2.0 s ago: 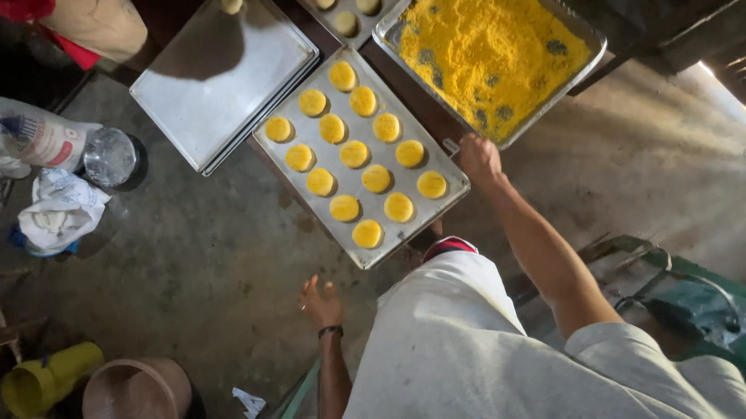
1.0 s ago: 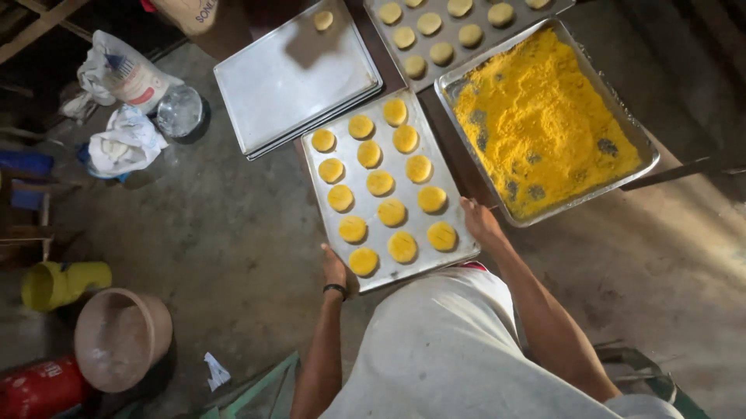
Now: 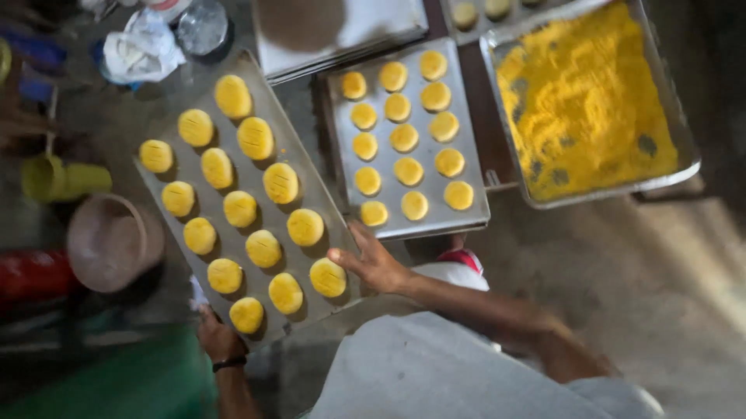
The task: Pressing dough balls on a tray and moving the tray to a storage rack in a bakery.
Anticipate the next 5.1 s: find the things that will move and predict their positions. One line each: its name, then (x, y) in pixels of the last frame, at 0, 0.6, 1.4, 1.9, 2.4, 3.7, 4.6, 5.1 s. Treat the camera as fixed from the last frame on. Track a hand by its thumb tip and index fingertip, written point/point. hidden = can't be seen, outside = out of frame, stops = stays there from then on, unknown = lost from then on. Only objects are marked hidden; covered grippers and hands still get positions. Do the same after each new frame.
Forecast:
metal baking tray of scored yellow dough rounds: (242, 204) (204, 253) (80, 166) (6, 88) outside outside outside hidden
left hand: (216, 305)/(208, 303) (189, 342)/(213, 354) (66, 244)/(99, 240) outside/(17, 162) outside outside outside outside
right hand: (331, 253)/(325, 223) (270, 251)/(280, 263) (107, 148)/(128, 162) (42, 83)/(53, 97) outside outside outside outside

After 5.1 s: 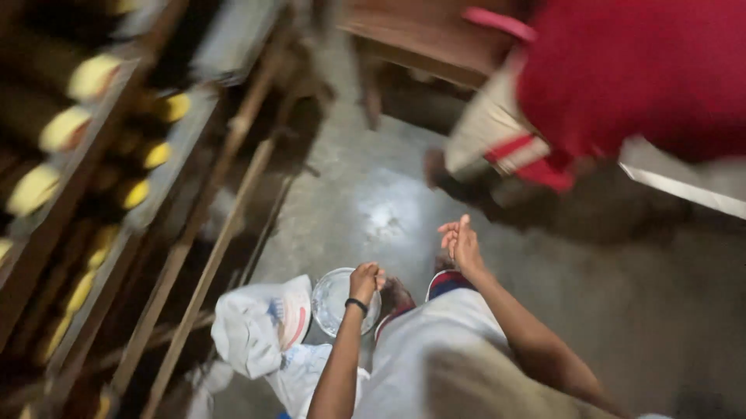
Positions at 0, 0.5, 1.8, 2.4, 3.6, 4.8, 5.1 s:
left hand: (379, 259)/(380, 259) (462, 332)/(459, 344) outside outside outside outside outside
right hand: (469, 216)/(440, 231) (660, 383)/(612, 365) unknown

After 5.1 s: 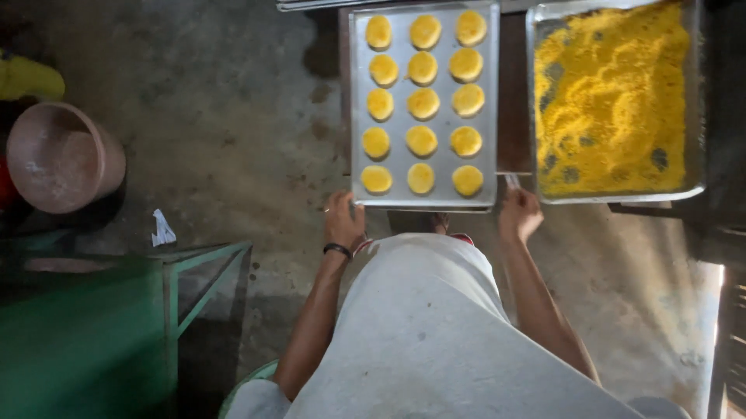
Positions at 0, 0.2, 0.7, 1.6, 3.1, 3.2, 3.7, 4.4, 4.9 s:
small metal scoring blade: (512, 182) (440, 184) (364, 177) (378, 185) (425, 186) (418, 181) (419, 174) (462, 188) (466, 189)
left hand: (364, 203)/(354, 192) (362, 201)/(359, 183) (364, 208)/(365, 188) (368, 203)/(368, 183) (401, 208)/(410, 187) (401, 207)/(410, 187) (402, 203)/(411, 182) (446, 210)/(451, 190) (447, 208)/(452, 189)
right hand: (512, 185)/(513, 187) (448, 184)/(449, 182) (363, 178)/(369, 180) (375, 183)/(379, 184) (423, 185)/(425, 187) (416, 180)/(419, 182) (420, 175)/(422, 179) (463, 189)/(466, 191) (467, 189)/(470, 192)

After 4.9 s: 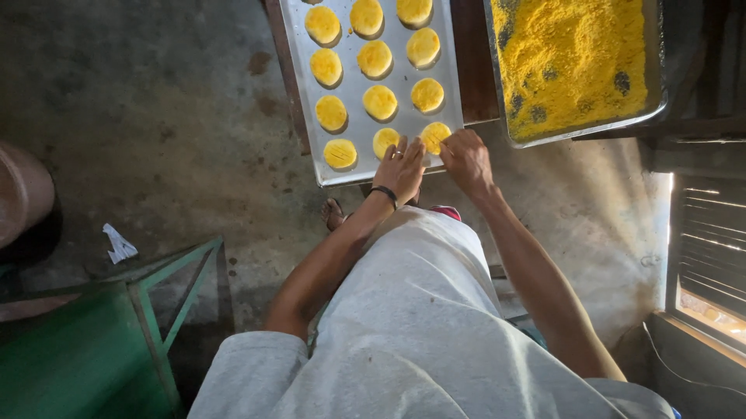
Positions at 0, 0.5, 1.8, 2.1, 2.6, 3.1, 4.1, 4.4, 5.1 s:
small metal scoring blade: (441, 144) (445, 142) (320, 133) (309, 108) (320, 113) (318, 109) (374, 117) (358, 97) (391, 99)
left hand: (424, 168)/(425, 146) (426, 163)/(427, 145) (322, 134)/(321, 127) (310, 132)/(308, 118) (310, 138)/(309, 123) (308, 136)/(307, 121) (349, 132)/(355, 114) (356, 126)/(360, 105) (362, 128)/(369, 108)
right hand: (442, 144)/(445, 147) (446, 142)/(451, 147) (323, 133)/(323, 127) (309, 108)/(311, 108) (317, 115)/(319, 114) (315, 111)/(319, 112) (374, 114)/(376, 114) (361, 99)/(363, 98) (398, 112)/(397, 112)

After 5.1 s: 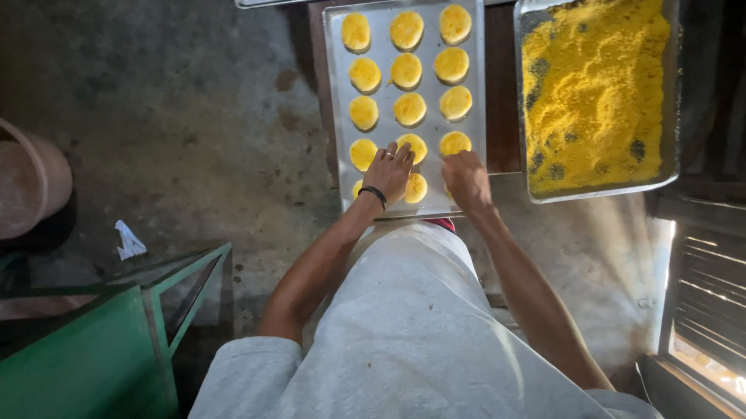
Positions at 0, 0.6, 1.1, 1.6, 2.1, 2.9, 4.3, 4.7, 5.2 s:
small metal scoring blade: (437, 148) (464, 152) (472, 151) (429, 134) (381, 115) (351, 109) (405, 112) (408, 115) (420, 111)
left hand: (406, 172)/(415, 154) (435, 176)/(445, 164) (454, 173)/(458, 156) (451, 171)/(458, 147) (365, 149)/(358, 124) (339, 136)/(341, 113) (372, 143)/(386, 118) (371, 139)/(386, 113) (380, 139)/(394, 109)
right hand: (444, 161)/(443, 161) (463, 154)/(464, 155) (472, 155)/(474, 156) (477, 157)/(479, 157) (383, 118)/(385, 117) (353, 110)/(358, 111) (402, 114)/(403, 112) (407, 121)/(408, 119) (421, 121)/(422, 119)

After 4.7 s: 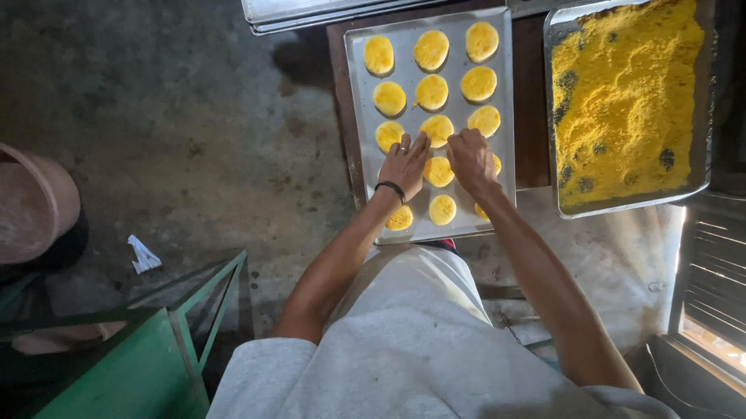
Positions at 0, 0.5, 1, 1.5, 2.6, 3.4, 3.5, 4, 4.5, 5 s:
small metal scoring blade: (449, 140) (461, 134) (473, 129) (488, 127) (396, 107) (391, 99) (404, 107) (418, 102) (425, 104) (430, 103)
left hand: (416, 169)/(430, 142) (423, 167)/(437, 137) (462, 164)/(478, 139) (473, 161)/(485, 132) (380, 140)/(376, 117) (376, 128)/(379, 102) (377, 127)/(380, 102) (387, 126)/(390, 105) (409, 131)/(417, 110) (414, 127)/(424, 108)
right hand: (447, 145)/(449, 143) (462, 145)/(464, 143) (477, 132)/(479, 130) (489, 131)/(491, 131) (399, 110)/(399, 106) (392, 106)/(396, 105) (401, 111)/(405, 110) (418, 109)/(417, 104) (426, 106)/(428, 106) (430, 103)/(433, 105)

